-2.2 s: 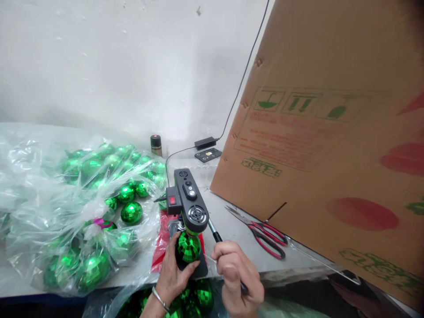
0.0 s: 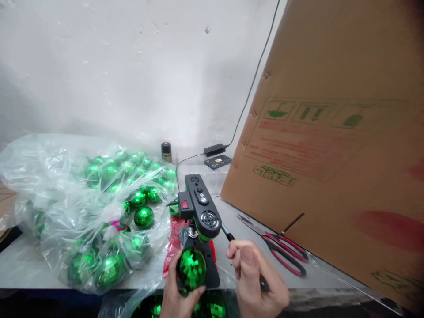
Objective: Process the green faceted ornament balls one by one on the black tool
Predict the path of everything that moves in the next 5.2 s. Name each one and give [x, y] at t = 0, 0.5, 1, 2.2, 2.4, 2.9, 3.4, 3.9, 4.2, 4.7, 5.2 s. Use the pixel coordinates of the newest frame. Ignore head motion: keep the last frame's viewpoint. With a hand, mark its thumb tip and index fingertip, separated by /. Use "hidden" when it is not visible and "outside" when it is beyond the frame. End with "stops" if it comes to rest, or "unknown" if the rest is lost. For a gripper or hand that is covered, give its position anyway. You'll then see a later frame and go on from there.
green faceted ornament ball: [144, 217] [144, 217] [149, 206] [200, 253] [200, 256] stops
black-handled drill press lever: [242, 253] [237, 252] [239, 255] [241, 254] [241, 255] [240, 262] [240, 264] stops
left hand: [196, 283]/[179, 252] [156, 273]/[160, 261] [152, 204]/[146, 198] [202, 264]/[194, 237] [207, 269]/[195, 237] [206, 270]/[195, 239] [206, 270]/[195, 240] stops
right hand: [241, 246]/[234, 269] [238, 251]/[229, 276] [239, 249]/[232, 273] [238, 245]/[232, 270] [239, 246]/[234, 273] [242, 261]/[234, 286] [238, 265]/[230, 286] [238, 267]/[230, 286] [239, 269]/[230, 288] [243, 268]/[230, 292] [241, 263]/[230, 287]

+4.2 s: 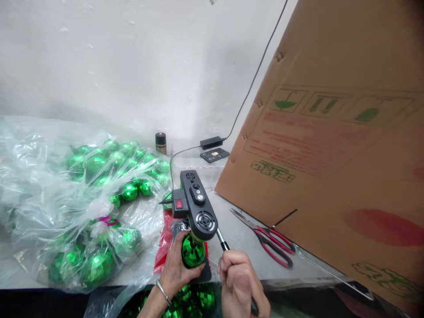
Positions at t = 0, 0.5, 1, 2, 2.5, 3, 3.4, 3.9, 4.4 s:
green faceted ornament ball: [131, 191] [131, 191] [131, 191] [131, 191] [132, 193] [149, 230] [166, 246] [183, 247] [192, 250]
black-handled drill press lever: [233, 264] [233, 264] [232, 266] hidden hidden [237, 256] stops
left hand: [198, 262]/[189, 233] [198, 262]/[189, 232] [199, 260]/[189, 231] [160, 257]/[163, 267] [147, 188]/[139, 185] [143, 227]/[150, 225] [163, 239]/[168, 241] [190, 253]/[176, 230] [202, 259]/[186, 233]

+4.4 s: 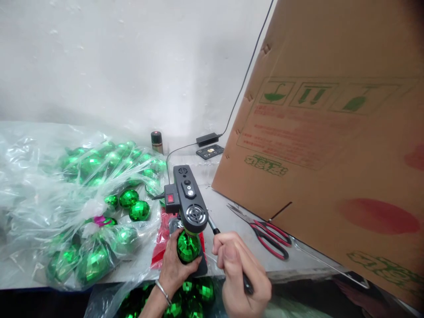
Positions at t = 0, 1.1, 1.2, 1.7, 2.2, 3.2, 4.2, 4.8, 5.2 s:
green faceted ornament ball: [139, 211] [139, 211] [139, 211] [139, 211] [139, 211] [139, 211] [157, 244] [187, 247] [189, 247]
right hand: [224, 243]/[216, 272] [226, 258]/[215, 279] [226, 259]/[215, 280] [228, 257]/[214, 280] [228, 258]/[213, 281] [226, 249]/[217, 279] [226, 235]/[218, 269] [225, 242]/[214, 268] [227, 244]/[216, 273]

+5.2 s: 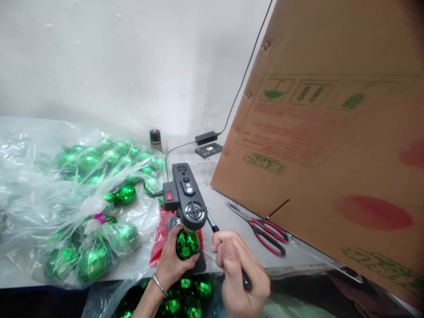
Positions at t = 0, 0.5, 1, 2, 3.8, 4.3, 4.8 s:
green faceted ornament ball: [127, 193] [127, 193] [127, 193] [127, 193] [121, 189] [135, 192] [142, 224]
left hand: [193, 253]/[184, 227] [194, 254]/[185, 228] [195, 254]/[186, 227] [195, 253]/[186, 226] [142, 200]/[142, 195] [145, 196]/[136, 188] [132, 216]/[149, 216]
right hand: [226, 240]/[215, 268] [227, 252]/[214, 279] [225, 257]/[214, 278] [230, 253]/[212, 276] unknown

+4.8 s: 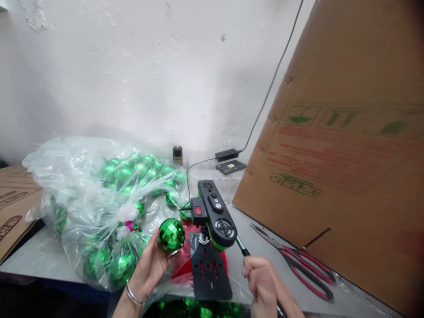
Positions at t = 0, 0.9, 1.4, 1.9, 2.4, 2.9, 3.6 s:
green faceted ornament ball: [171, 235] [198, 255] [204, 259] [209, 257] [211, 264] stops
black-handled drill press lever: hidden [257, 273] [259, 275] [261, 262] [261, 268] [256, 275] [255, 275]
left hand: [160, 226]/[173, 229] [198, 260]/[186, 241] [203, 266]/[190, 243] [210, 270]/[200, 242] [214, 278]/[203, 246] stops

